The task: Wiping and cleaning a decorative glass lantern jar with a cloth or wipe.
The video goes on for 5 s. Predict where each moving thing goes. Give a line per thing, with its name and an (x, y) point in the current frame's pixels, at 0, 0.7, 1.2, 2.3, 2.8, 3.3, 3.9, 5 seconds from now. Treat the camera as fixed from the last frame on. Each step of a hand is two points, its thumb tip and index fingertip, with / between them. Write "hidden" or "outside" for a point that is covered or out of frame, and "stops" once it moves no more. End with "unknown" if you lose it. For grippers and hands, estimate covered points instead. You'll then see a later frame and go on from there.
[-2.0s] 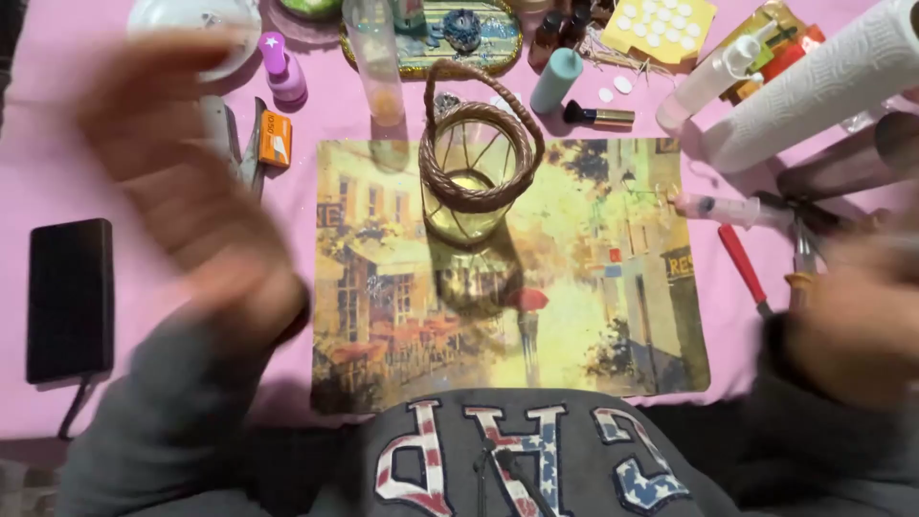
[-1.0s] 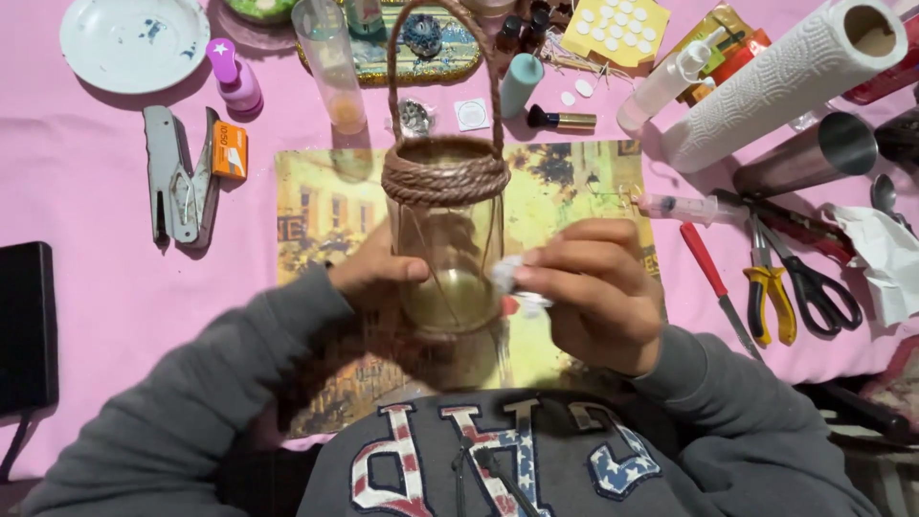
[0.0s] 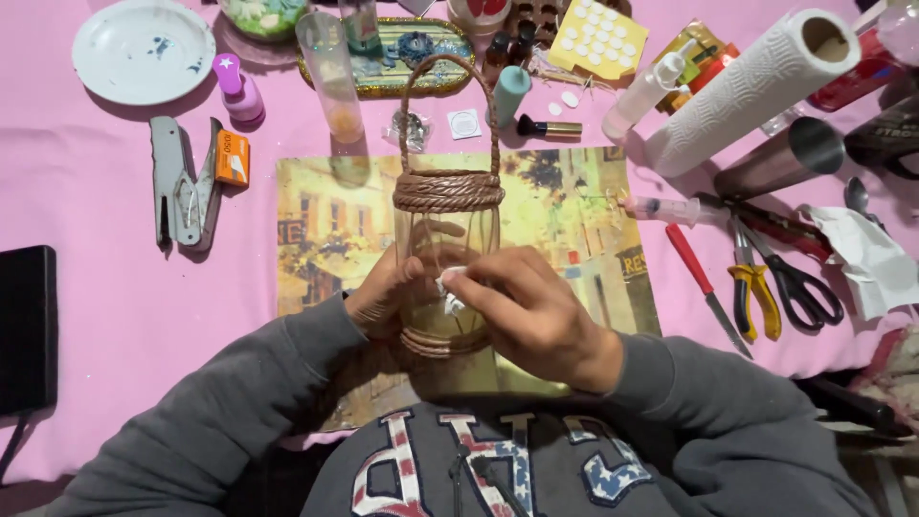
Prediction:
glass lantern jar with braided handle: (447, 261) (444, 246) (444, 272) (438, 250) (448, 258) (454, 270) (434, 239) (443, 247)
crumpled white wipe: (452, 289) (445, 274) (534, 219) (444, 319) (463, 243) (473, 226) (451, 289) (526, 218)
left hand: (419, 263)/(453, 232) (425, 238)/(453, 206) (403, 259)/(464, 244) (405, 236)/(455, 227) (426, 244)/(452, 230) (443, 250)/(463, 239) (399, 214)/(444, 223) (413, 222)/(456, 236)
right hand: (456, 271)/(446, 266) (467, 255)/(447, 249) (517, 230)/(505, 224) (478, 295)/(455, 282) (484, 264)/(458, 258) (483, 239)/(467, 225) (471, 287)/(448, 275) (511, 232)/(496, 230)

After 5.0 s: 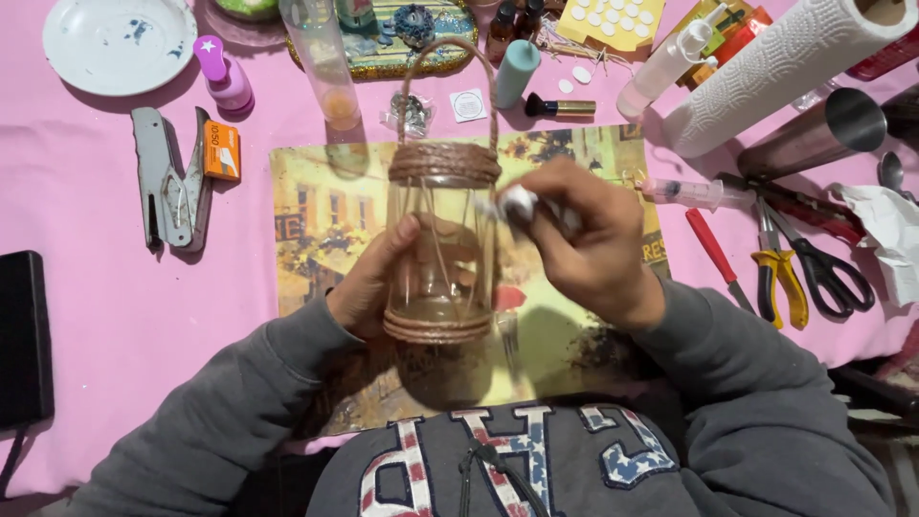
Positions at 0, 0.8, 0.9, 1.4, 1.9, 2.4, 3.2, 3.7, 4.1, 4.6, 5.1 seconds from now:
glass lantern jar with braided handle: (441, 243) (426, 240) (432, 243) (429, 238) (431, 237) (431, 232) (421, 234) (424, 229) (431, 231) (432, 233) (433, 252)
crumpled white wipe: (523, 208) (440, 318) (467, 257) (437, 304) (445, 294) (442, 291) (460, 290) (446, 288) (455, 267) (452, 286) (470, 231)
left hand: (408, 216)/(454, 230) (370, 214)/(442, 228) (376, 216)/(446, 232) (381, 213)/(439, 230) (382, 203)/(446, 229) (387, 204)/(445, 225) (369, 209)/(445, 233) (376, 203)/(442, 222) (386, 204)/(447, 227) (385, 209)/(447, 229) (378, 213)/(450, 244)
right hand: (508, 223)/(493, 221) (478, 300)/(445, 293) (482, 279)/(450, 268) (472, 295)/(447, 287) (482, 299)/(445, 284) (474, 295)/(443, 283) (494, 308)/(446, 310) (488, 293)/(450, 287) (479, 294)/(450, 288) (484, 301)/(449, 292) (499, 256)/(464, 244)

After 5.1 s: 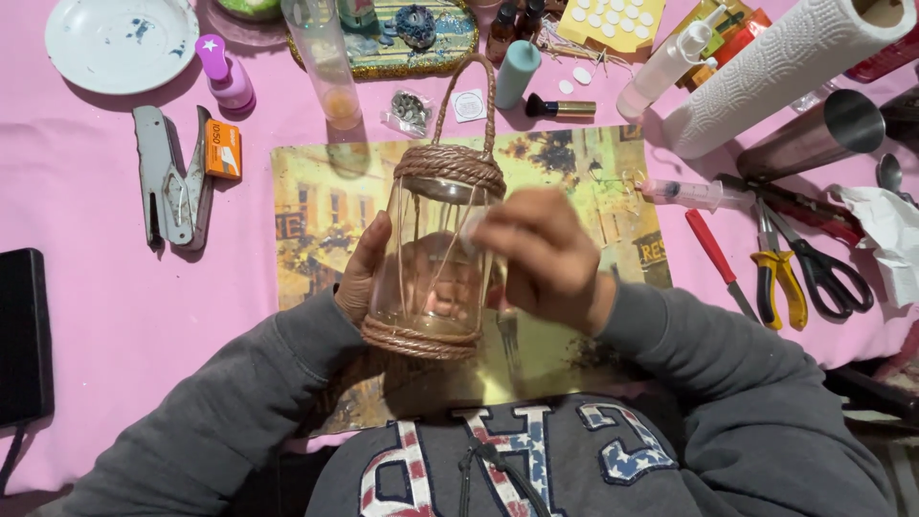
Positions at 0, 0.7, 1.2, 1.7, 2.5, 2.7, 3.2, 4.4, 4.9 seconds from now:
glass lantern jar with braided handle: (435, 253) (429, 251) (434, 255) (438, 255) (437, 258) (436, 254) (435, 253) (425, 241) (416, 228)
crumpled white wipe: (472, 231) (456, 302) (481, 238) (504, 214) (481, 227) (454, 285) (452, 316) (458, 297) (456, 338)
left hand: (381, 214)/(451, 245) (369, 209)/(461, 242) (380, 217)/(460, 245) (386, 216)/(469, 249) (381, 219)/(459, 251) (383, 218)/(457, 243) (380, 215)/(455, 243) (363, 199)/(459, 236) (357, 186)/(441, 214)
right hand: (501, 256)/(466, 244) (482, 315)/(450, 303) (503, 228)/(471, 223) (523, 203)/(488, 207) (490, 283)/(467, 244) (469, 302)/(452, 274) (482, 325)/(450, 319) (495, 308)/(463, 310) (509, 329)/(462, 313)

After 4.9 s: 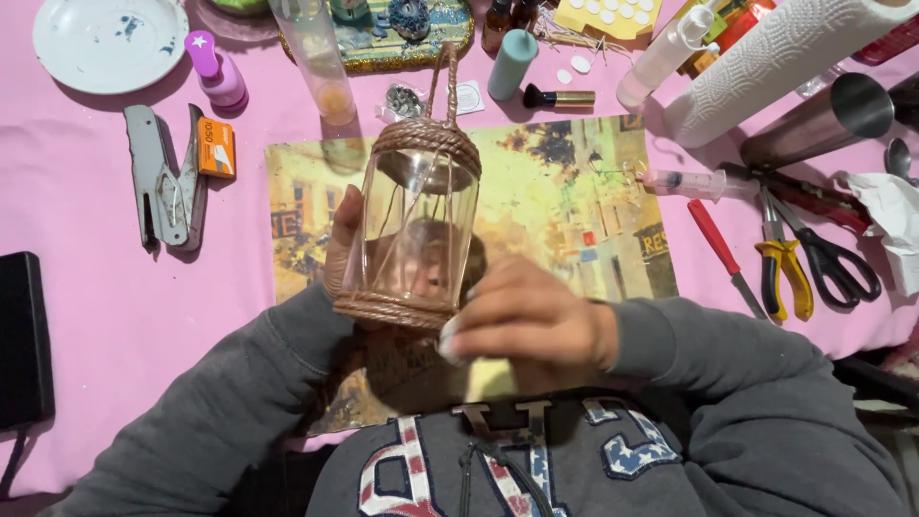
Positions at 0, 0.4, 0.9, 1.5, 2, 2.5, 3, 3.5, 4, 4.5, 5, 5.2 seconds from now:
glass lantern jar with braided handle: (412, 225) (432, 253) (479, 289) (459, 269) (462, 269) (456, 255) (461, 258) (460, 259) (461, 260) (466, 264) (454, 252) (447, 242)
crumpled white wipe: (451, 339) (533, 172) (513, 168) (492, 215) (486, 240) (468, 307) (487, 323) (488, 252) (497, 227) (515, 196) (502, 196) (470, 304)
left hand: (351, 184)/(437, 211) (359, 202)/(476, 245) (430, 260)/(486, 266) (421, 251)/(471, 239) (432, 258)/(480, 234) (438, 248)/(468, 217) (441, 252)/(465, 225) (443, 267)/(466, 231) (439, 262)/(474, 231) (436, 264)/(488, 244) (423, 240)/(475, 237) (408, 228)/(454, 230)
right hand: (505, 329)/(458, 313) (533, 179)/(519, 172) (524, 167)/(504, 167) (502, 256)/(476, 250) (502, 245)/(478, 239) (495, 285)/(463, 272) (513, 283)/(484, 280) (465, 272)/(466, 264) (453, 276)/(475, 246) (541, 202)/(509, 192) (466, 236)/(482, 229) (472, 295)/(446, 293)

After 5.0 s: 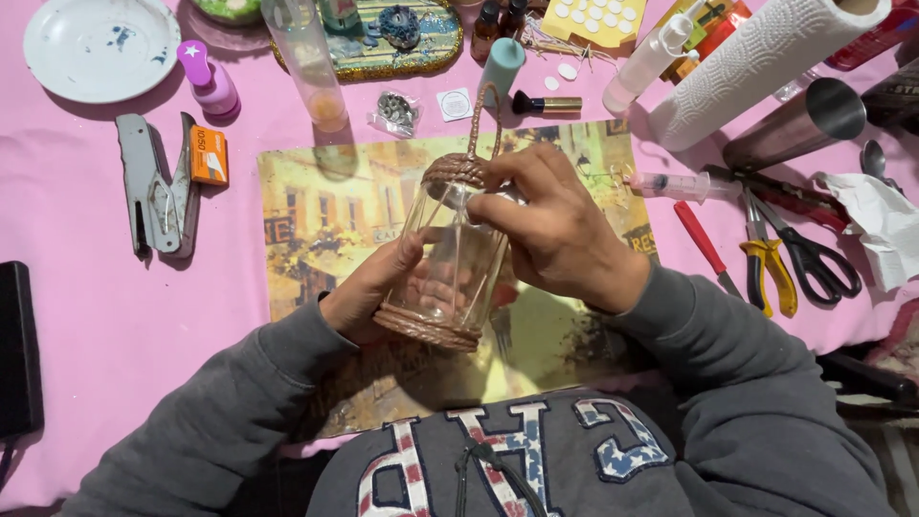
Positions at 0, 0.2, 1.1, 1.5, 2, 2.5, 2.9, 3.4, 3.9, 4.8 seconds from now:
crumpled white wipe: (495, 198) (466, 302) (463, 299) (480, 235) (462, 282) (467, 240) (510, 188) (471, 228) (451, 287) (446, 304)
left hand: (420, 241)/(470, 239) (404, 231)/(449, 233) (406, 224)/(453, 242) (414, 223)/(456, 242) (414, 223)/(458, 245) (416, 224)/(457, 251) (412, 218)/(467, 244) (403, 232)/(457, 233) (407, 226)/(453, 232) (389, 232)/(442, 228)
right hand: (461, 237)/(476, 230) (468, 293)/(442, 292) (488, 309)/(446, 301) (467, 265)/(454, 255) (467, 321)/(456, 300) (452, 294)/(452, 284) (523, 235)/(486, 209) (482, 248)/(464, 222) (486, 303)/(450, 286) (469, 283)/(442, 277)

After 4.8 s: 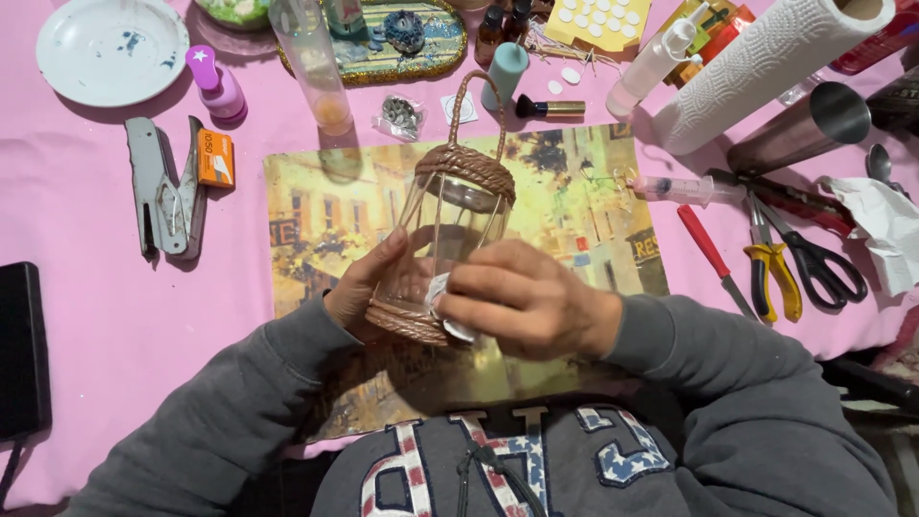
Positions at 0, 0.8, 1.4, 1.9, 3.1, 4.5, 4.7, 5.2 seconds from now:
crumpled white wipe: (447, 306) (496, 237) (500, 230) (501, 214) (464, 258) (496, 224) (456, 316) (481, 258)
left hand: (391, 235)/(443, 231) (392, 240)/(455, 239) (396, 231)/(464, 236) (395, 234)/(459, 236) (403, 235)/(457, 231) (382, 228)/(458, 230) (376, 226)/(458, 227) (372, 225)/(441, 227)
right hand: (470, 285)/(443, 279) (483, 255)/(467, 239) (503, 297)/(472, 235) (498, 309)/(470, 241) (477, 248)/(453, 243) (499, 237)/(475, 219) (477, 294)/(446, 275) (494, 287)/(458, 272)

